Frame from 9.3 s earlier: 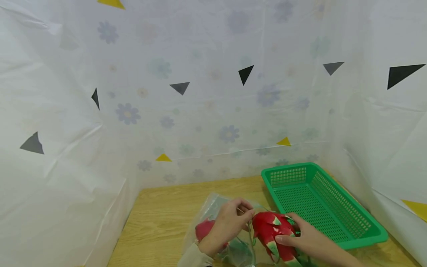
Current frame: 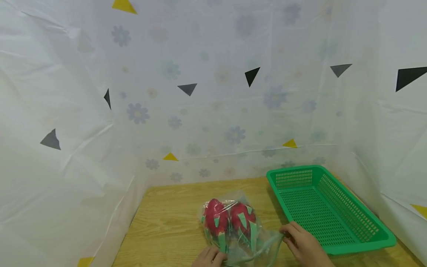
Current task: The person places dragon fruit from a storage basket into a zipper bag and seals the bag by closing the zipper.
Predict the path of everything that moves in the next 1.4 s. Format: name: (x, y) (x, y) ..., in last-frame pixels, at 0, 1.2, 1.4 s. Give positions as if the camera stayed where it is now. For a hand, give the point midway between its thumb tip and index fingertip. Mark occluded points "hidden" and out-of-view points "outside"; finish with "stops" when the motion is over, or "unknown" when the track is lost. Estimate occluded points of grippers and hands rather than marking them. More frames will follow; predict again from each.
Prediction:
clear zipper bag with green cartoon print: (240, 231) (229, 218) (229, 214)
red dragon fruit: (216, 218) (217, 208) (216, 206)
left hand: (231, 264) (202, 228) (200, 220)
right hand: (283, 237) (279, 220) (276, 211)

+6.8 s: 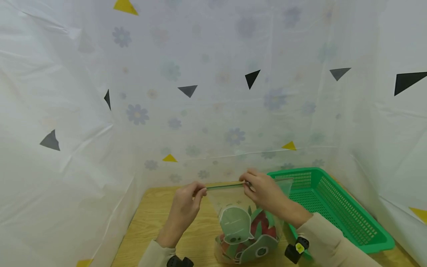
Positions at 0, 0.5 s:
right hand: (243, 185) (257, 186)

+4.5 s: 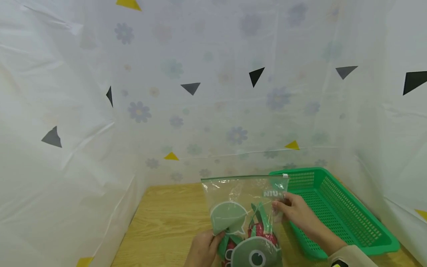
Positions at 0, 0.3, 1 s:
left hand: (227, 237) (222, 235) (225, 224)
right hand: (274, 202) (271, 201) (263, 217)

